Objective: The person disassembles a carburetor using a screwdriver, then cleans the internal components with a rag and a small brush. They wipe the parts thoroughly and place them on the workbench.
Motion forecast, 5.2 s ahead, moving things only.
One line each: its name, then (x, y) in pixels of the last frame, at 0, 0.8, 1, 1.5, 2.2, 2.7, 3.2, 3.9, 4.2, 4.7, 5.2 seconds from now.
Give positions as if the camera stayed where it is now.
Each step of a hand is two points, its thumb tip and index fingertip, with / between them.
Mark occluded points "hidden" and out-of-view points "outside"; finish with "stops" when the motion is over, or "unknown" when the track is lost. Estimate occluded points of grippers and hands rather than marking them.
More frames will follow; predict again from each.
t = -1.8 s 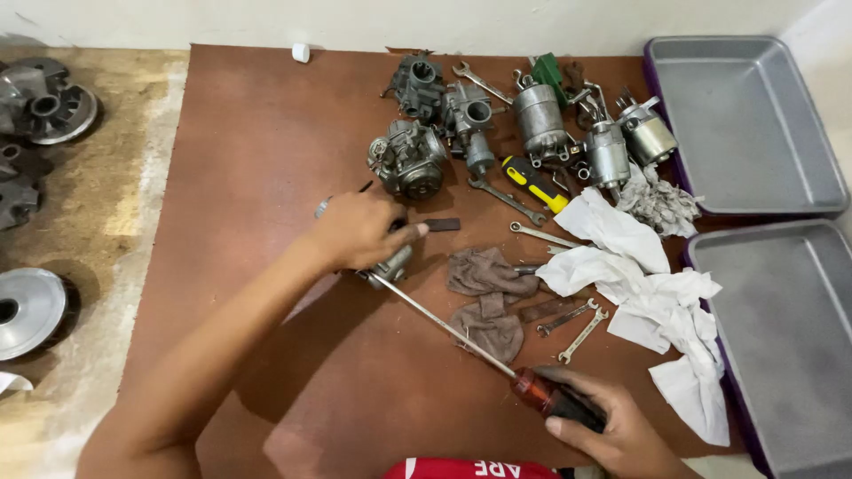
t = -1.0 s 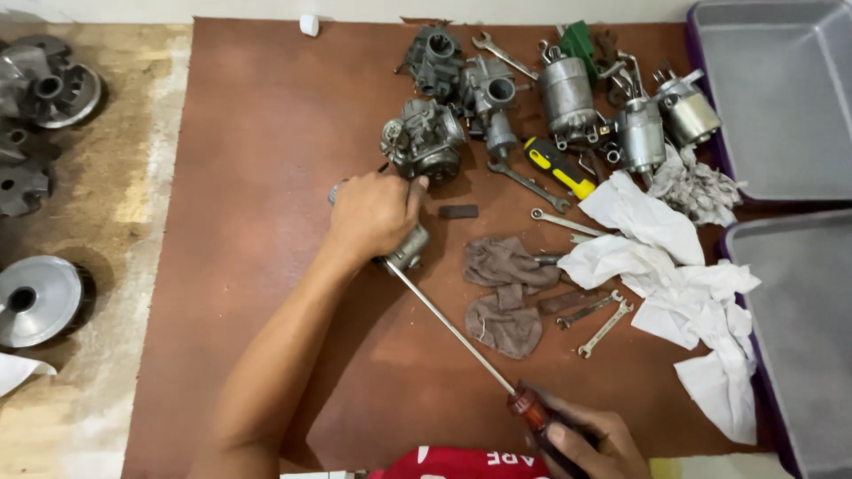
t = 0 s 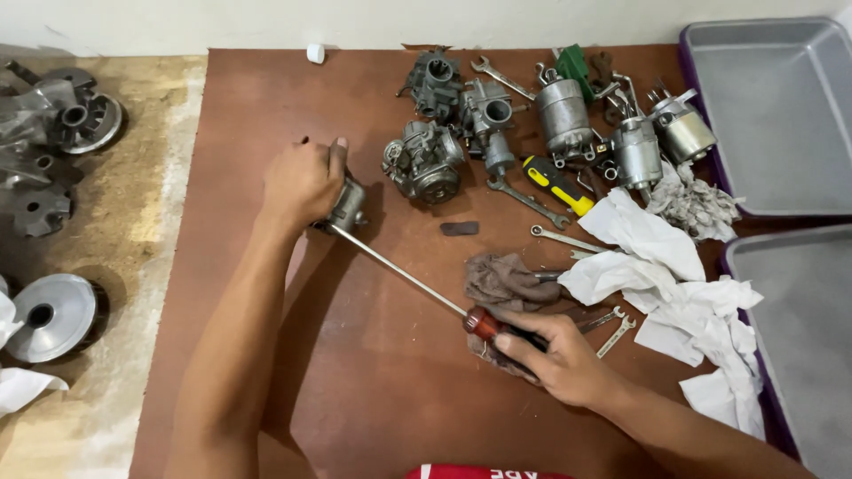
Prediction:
long screwdriver with red and black handle: (443, 301) (440, 283) (444, 286) (448, 285) (476, 236) (463, 219) (480, 204) (487, 200) (485, 216) (485, 211) (483, 221)
silver carburetor float bowl: (347, 204) (349, 195) (350, 195) (349, 199) (354, 185) stops
left hand: (337, 144)/(322, 183) (347, 133)/(325, 170) (346, 134)/(327, 173) (343, 131)/(329, 179) (328, 123)/(324, 159) (323, 119)/(332, 167) (333, 124)/(329, 164) (335, 119)/(334, 176) stops
right hand: (501, 344)/(484, 320) (496, 324)/(470, 311) (497, 327)/(479, 306) (487, 331)/(498, 287) (504, 258)/(496, 227) (470, 221)/(460, 218) (456, 202)/(457, 205) (434, 197)/(428, 199) (426, 210)/(422, 197) (416, 206)/(413, 206) (409, 208)/(411, 211)

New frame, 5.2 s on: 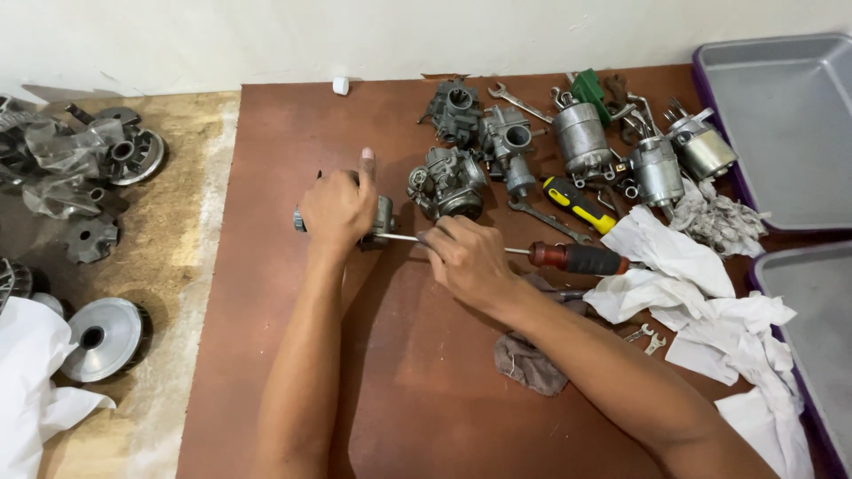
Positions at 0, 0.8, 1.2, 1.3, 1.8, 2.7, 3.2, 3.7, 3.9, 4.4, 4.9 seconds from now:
long screwdriver with red and black handle: (502, 249) (491, 252) (493, 259) (495, 261) (494, 281) stops
carburetor body with black lever: (337, 216) (339, 217) (338, 219) (338, 219) (339, 218) (338, 219) (339, 217) (347, 221) (348, 223) (339, 226) (319, 225)
silver carburetor float bowl: (382, 217) (384, 218) (384, 219) (382, 220) (383, 216) (380, 217) (378, 225) (381, 232) (381, 238) (359, 248) (336, 248)
left hand: (362, 156)/(357, 213) (367, 160)/(361, 210) (367, 158)/(359, 212) (359, 156)/(359, 213) (372, 160)/(359, 209) (372, 165)/(359, 215) (363, 154)/(356, 218) (375, 159)/(370, 215) (375, 167)/(377, 217) (383, 212)/(370, 221) (349, 211)/(332, 219)
right hand: (429, 237)/(431, 239) (406, 241)/(407, 240) (412, 246)/(416, 249) (415, 251)/(420, 252) (375, 243)/(380, 235) (378, 243)/(372, 238) (388, 246)/(390, 240) (421, 317)/(428, 310) (421, 329)/(424, 319) (419, 331)/(422, 317) (379, 255)/(378, 241)

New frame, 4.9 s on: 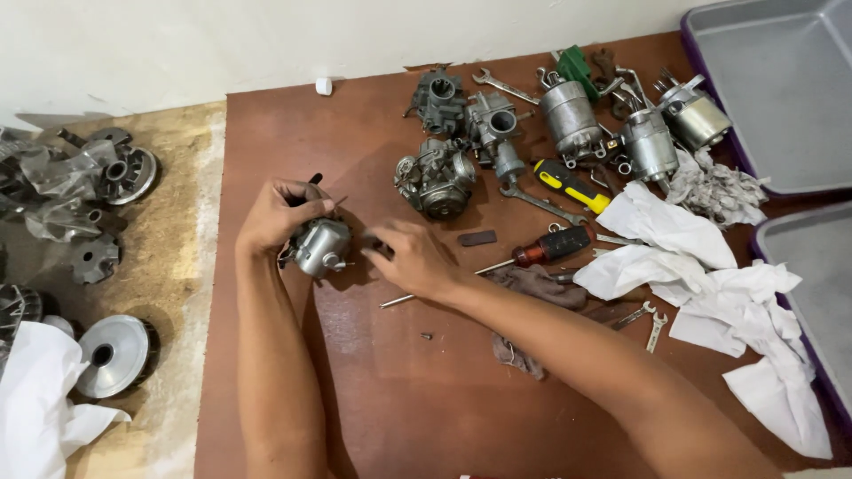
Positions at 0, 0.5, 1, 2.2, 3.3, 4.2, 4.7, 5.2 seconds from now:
left hand: (334, 210)/(318, 220) (332, 212)/(317, 221) (337, 228)/(329, 215) (330, 206)/(330, 213) (277, 168)/(331, 207) stops
right hand: (368, 251)/(366, 238) (357, 238)/(356, 236) stops

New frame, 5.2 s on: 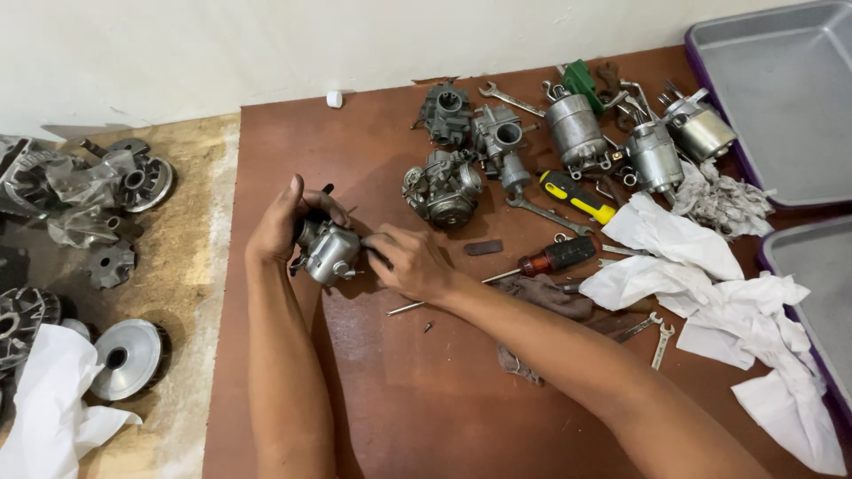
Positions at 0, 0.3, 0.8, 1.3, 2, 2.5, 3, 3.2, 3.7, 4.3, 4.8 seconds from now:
left hand: (293, 180)/(342, 218) (292, 179)/(341, 216) (293, 176)/(340, 214) (296, 177)/(342, 216) (296, 176)/(342, 213) (297, 178)/(342, 215) (297, 170)/(344, 212) (309, 168)/(349, 209) (304, 177)/(351, 213) (302, 180)/(348, 219) (299, 182)/(346, 220)
right hand: (367, 250)/(367, 244) (369, 248)/(368, 244) (370, 233)/(371, 247) (366, 244)/(373, 245) stops

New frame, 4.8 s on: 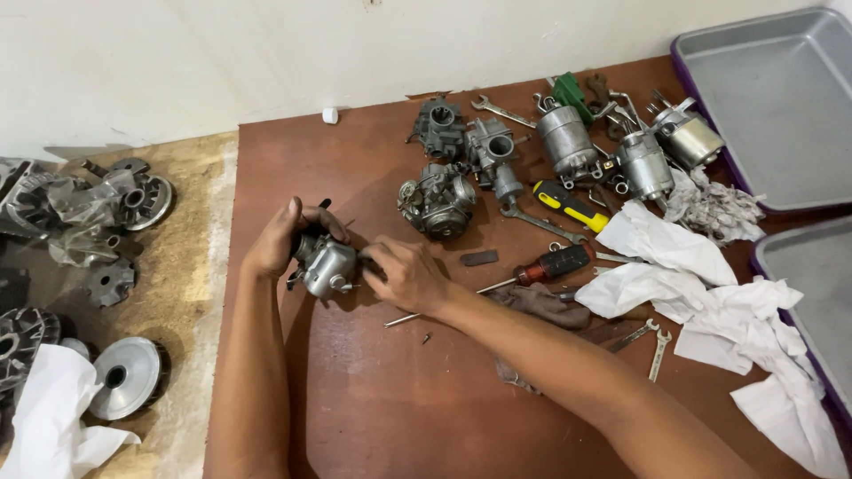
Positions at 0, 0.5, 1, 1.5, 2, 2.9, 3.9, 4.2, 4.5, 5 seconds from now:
carburetor body with black lever: (310, 247) (311, 248) (311, 248) (310, 245) (309, 249) (312, 249) (318, 249) (326, 250) (328, 249) (330, 244)
silver carburetor float bowl: (330, 269) (331, 269) (331, 269) (329, 267) (325, 270) (328, 272) (337, 276) (409, 274) (439, 275) (458, 292)
left hand: (292, 199)/(340, 234) (294, 199)/(339, 234) (292, 199)/(339, 235) (290, 198)/(338, 232) (288, 195)/(334, 232) (269, 190)/(344, 218) (285, 191)/(346, 221) (289, 187)/(346, 219) (287, 188)/(349, 218) (293, 184)/(352, 215)
right hand: (362, 265)/(365, 256) (363, 265)/(366, 257) (362, 266)/(366, 257) (360, 266)/(365, 262) (430, 341)/(437, 334) (325, 295)/(337, 243) (336, 300)/(357, 254) (405, 313)/(412, 245) (467, 311)/(436, 238) (499, 312)/(431, 244)

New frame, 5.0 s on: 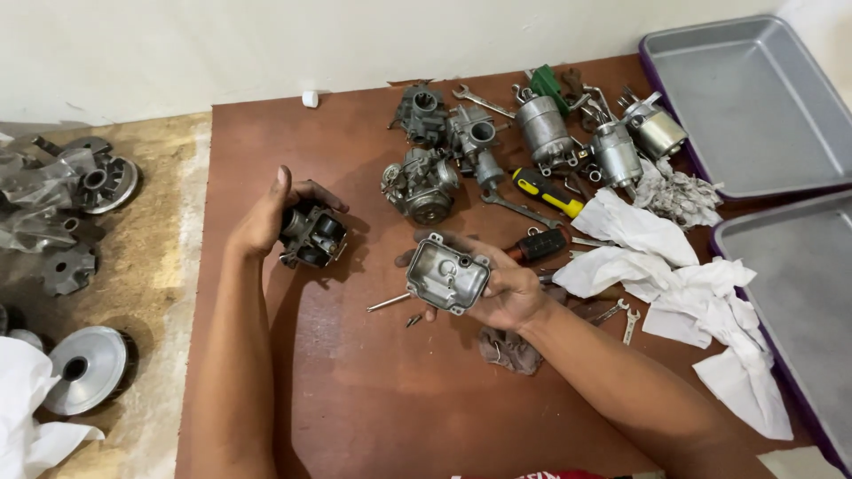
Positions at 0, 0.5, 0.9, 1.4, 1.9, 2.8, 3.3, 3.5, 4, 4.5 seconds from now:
carburetor body with black lever: (311, 233) (313, 233) (314, 233) (311, 233) (307, 235) (271, 252) stops
silver carburetor float bowl: (447, 275) (453, 274) (457, 277) (476, 275) (486, 266) (500, 276) (499, 287) (494, 284) (493, 281) (507, 215)
left hand: (276, 167)/(335, 202) (278, 168)/(336, 202) (282, 169)/(339, 202) (282, 168)/(335, 190) (282, 164)/(323, 177) (272, 266)/(325, 215) (425, 314)/(432, 279) (492, 343)/(454, 279) (515, 344)/(462, 247) (513, 254)/(489, 185)
right hand: (488, 295)/(420, 229) (496, 290)/(421, 230) (503, 292)/(425, 231) (520, 293)/(445, 231) (531, 286)/(464, 229) (527, 293)/(504, 264) (538, 275)/(505, 268) (538, 262)/(502, 262) (528, 246)/(491, 260) (545, 178)/(520, 189)

